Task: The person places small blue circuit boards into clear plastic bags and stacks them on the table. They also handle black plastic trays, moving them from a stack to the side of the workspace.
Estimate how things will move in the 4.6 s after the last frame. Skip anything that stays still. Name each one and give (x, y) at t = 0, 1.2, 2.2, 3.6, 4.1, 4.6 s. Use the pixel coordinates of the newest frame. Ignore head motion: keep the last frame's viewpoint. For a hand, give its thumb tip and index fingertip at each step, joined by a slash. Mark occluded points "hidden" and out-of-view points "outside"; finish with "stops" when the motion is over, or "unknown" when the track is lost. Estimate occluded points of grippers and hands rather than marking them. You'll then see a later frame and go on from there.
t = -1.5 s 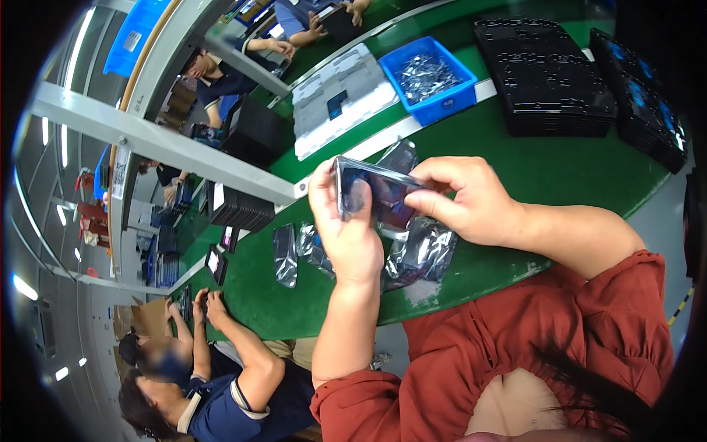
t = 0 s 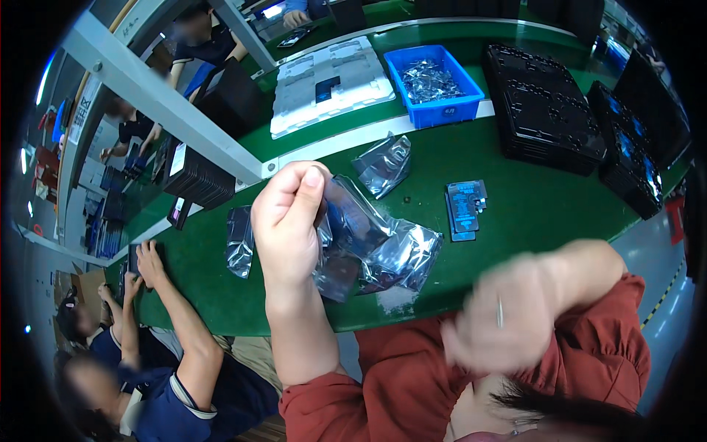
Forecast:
translucent anti-static bag: (351, 227) (444, 214) (429, 195) (411, 219) (412, 231) (412, 231)
small blue circuit board: (348, 221) (450, 213) (439, 184) (453, 201) (454, 161) (454, 161)
left hand: (311, 167)/(330, 181) (429, 208)/(433, 192) (438, 211)/(410, 155) (412, 219)/(394, 158) (413, 209)/(386, 165) (240, 224)/(218, 227)
right hand: (455, 338)/(469, 324) (445, 185)/(443, 197) (445, 182)/(447, 176) (470, 213)/(437, 172) (446, 199)/(423, 162) (424, 247)/(398, 218)

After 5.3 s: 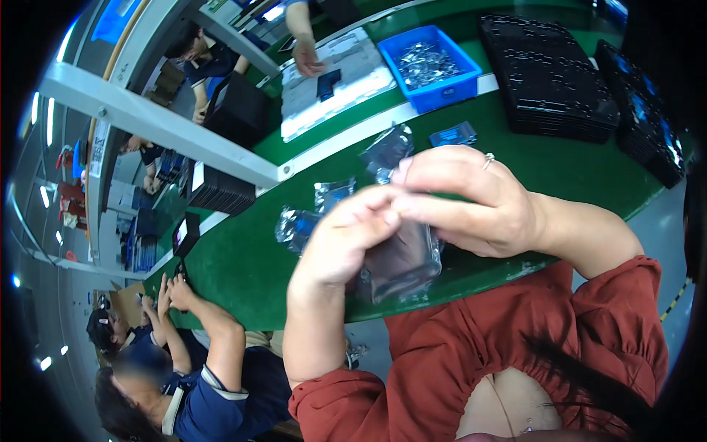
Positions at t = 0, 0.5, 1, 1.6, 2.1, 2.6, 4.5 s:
translucent anti-static bag: (400, 254) (417, 213) (446, 249) (375, 233) (420, 217) (433, 205) (449, 197)
small blue circuit board: (402, 252) (435, 197) (461, 239) (365, 229) (406, 214) (452, 197) (469, 182)
left hand: (389, 207)/(410, 198) (400, 188)/(400, 174) (444, 217)/(434, 223) (347, 176)/(363, 189) (375, 176)/(389, 179) (408, 189)/(389, 147) (459, 226)/(420, 166)
right hand: (433, 224)/(411, 205) (441, 205)/(448, 199) (458, 229)/(463, 218) (493, 341)/(510, 328) (454, 60)/(429, 45) (438, 169)/(445, 183) (453, 175)/(453, 171)

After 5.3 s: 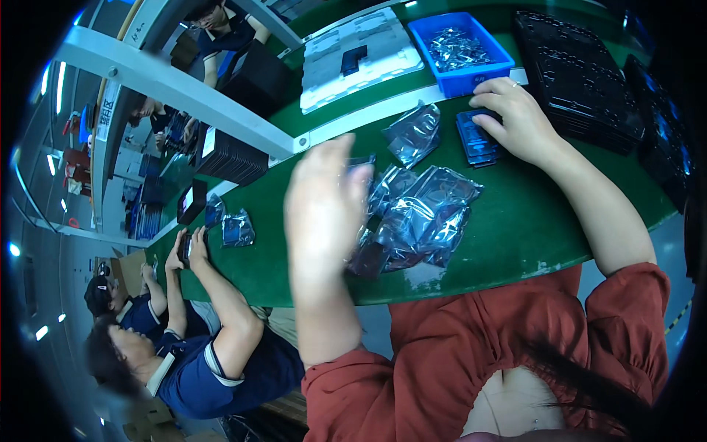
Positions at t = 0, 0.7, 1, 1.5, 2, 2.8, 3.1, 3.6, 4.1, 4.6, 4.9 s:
translucent anti-static bag: (237, 229) (227, 225) (334, 189) (481, 223) (460, 260) (460, 193) (485, 181) (485, 196) (464, 172) (445, 189) (425, 194)
small blue circuit board: (477, 137) (485, 118) (485, 118) (485, 118) (485, 118) (485, 118) (485, 118) (485, 118) (485, 118) hidden hidden
small blue circuit board: (234, 229) (227, 225) (324, 189) (476, 220) (455, 255) (455, 193) (472, 179) (480, 186) (460, 170) (487, 114) (478, 131)
left hand: (362, 171)/(344, 138) (215, 230)/(210, 224) (294, 173)/(292, 157) (454, 181)/(450, 177) (460, 207)/(457, 211) (415, 161)/(422, 155) (454, 180)/(449, 137) (458, 195)/(452, 191) (435, 159)/(433, 156) (420, 151)/(422, 145) (410, 160)/(408, 133)
right hand: (480, 117)/(479, 103) (469, 147)/(463, 136) (466, 168)/(451, 142) (472, 182)/(469, 171) (499, 247)/(511, 231) (454, 159)/(451, 159) (466, 156)/(461, 174) (467, 161)/(462, 158) (455, 149)/(458, 157) (483, 79)/(482, 89) (475, 99)/(474, 81)

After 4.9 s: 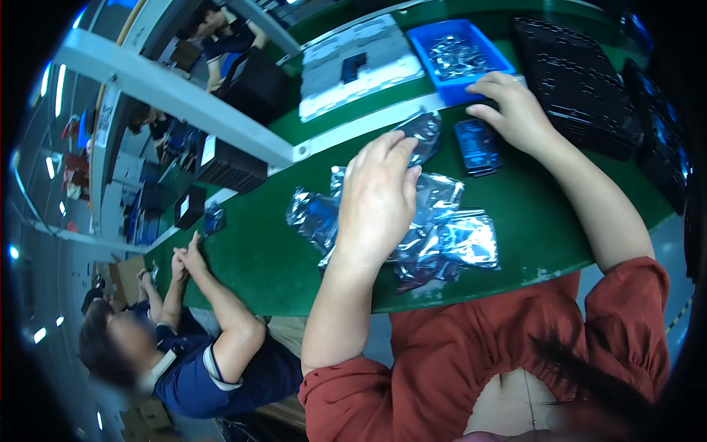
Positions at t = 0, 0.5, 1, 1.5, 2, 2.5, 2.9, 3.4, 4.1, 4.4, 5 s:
translucent anti-static bag: (214, 219) (215, 215) (223, 212) (474, 194) (455, 156) (487, 263) (474, 278) (440, 210) (485, 192) (484, 197) (484, 191)
small blue circuit board: hidden hidden (221, 211) (449, 186) (443, 163) (482, 263) (474, 292) (443, 208) (478, 193) (473, 194) (474, 186)
left hand: (412, 170)/(411, 143) (224, 219)/(209, 210) (195, 223)/(198, 220) (472, 261)/(482, 254) (405, 148)/(411, 136) (474, 228)/(467, 228) (482, 243)/(474, 243) (391, 164)/(406, 174) (457, 190)/(457, 148) (464, 202)/(464, 192) (477, 210)/(472, 195)
right hand: (475, 108)/(475, 90) (462, 171)/(455, 151) (464, 190)/(457, 174) (470, 161)/(454, 190) (456, 195)/(452, 189) (491, 234)/(502, 218) (515, 271)/(529, 262) (483, 46)/(477, 38) (471, 160)/(463, 180) (466, 156)/(466, 187) (460, 165)/(465, 177)

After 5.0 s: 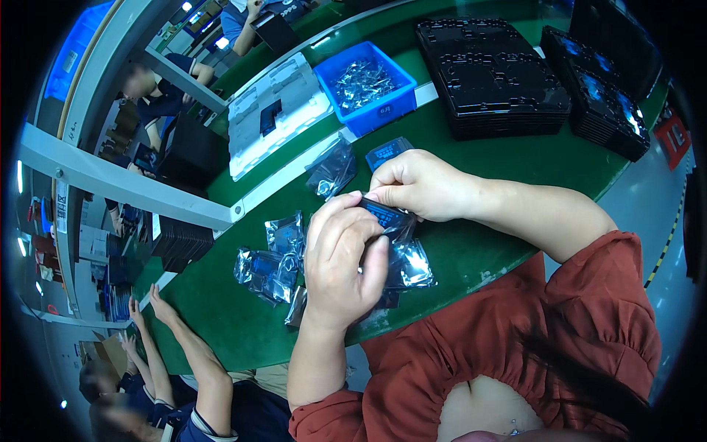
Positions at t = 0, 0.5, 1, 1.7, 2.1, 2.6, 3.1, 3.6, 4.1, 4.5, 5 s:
translucent anti-static bag: (389, 223) (373, 223) (378, 232) (357, 215) (340, 228) (340, 228) hidden hidden hidden hidden hidden
translucent anti-static bag: (265, 275) (265, 275) (265, 275) (265, 275) (265, 275) (275, 273) (333, 248) (378, 235) (384, 260) (376, 266) (368, 265)
small blue circuit board: (386, 217) (375, 220) (380, 191) (384, 165) stops
small blue circuit board: (264, 271) (264, 271) (264, 271) (264, 271) (268, 271) (271, 270) (329, 249) (375, 238) (376, 265) (369, 269) (359, 271)
left hand: (391, 240)/(381, 229) (389, 243)/(381, 239) (394, 241)/(392, 232) (360, 237)/(316, 192) (309, 228)/(296, 222) (260, 254)/(257, 248) (293, 229)/(300, 216) (354, 212)/(350, 210) (366, 222)/(366, 224) (352, 222)/(353, 229) (351, 226)/(352, 233)
right hand: (369, 199)/(380, 207) (369, 205)/(370, 202) (378, 217)/(388, 213) (373, 133)/(379, 125) (358, 212)/(342, 185) (376, 236)/(365, 221) (359, 233)/(356, 208) (382, 208)/(385, 207) (379, 233)/(393, 217) (381, 240)/(388, 225) (370, 242)/(391, 224)

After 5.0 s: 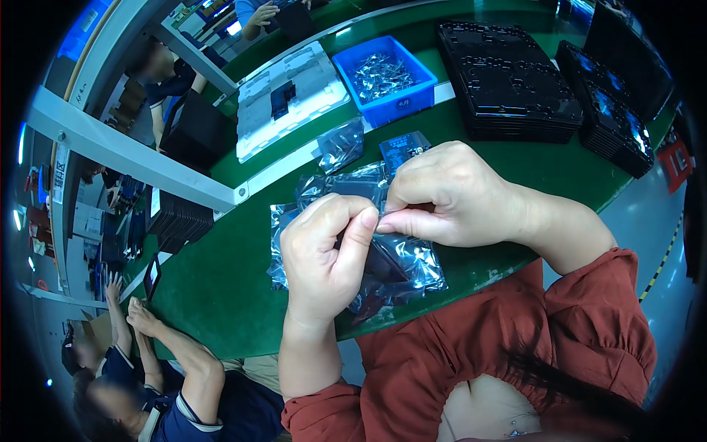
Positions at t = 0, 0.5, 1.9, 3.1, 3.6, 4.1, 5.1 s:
translucent anti-static bag: (387, 252) (332, 237) (364, 226) (330, 236) hidden hidden hidden
translucent anti-static bag: (282, 227) (282, 227) (282, 227) (217, 211) (243, 212) (381, 236) (380, 282)
small blue circuit board: (382, 254) (324, 239) (398, 154) stops
small blue circuit board: hidden hidden hidden (215, 207) (246, 206) (382, 236) (387, 279)
left hand: (371, 211)/(370, 218) (295, 181)/(305, 189) (331, 196)/(339, 177) (187, 200)/(189, 201) (205, 194)/(205, 184) (364, 211)/(361, 213) (373, 229)/(375, 233)
right hand: (388, 228)/(411, 212) (447, 353)/(455, 339) (389, 125)/(393, 128) (352, 278)/(317, 244) (341, 223)/(325, 186) (382, 216)/(388, 207) (399, 250)/(414, 235)

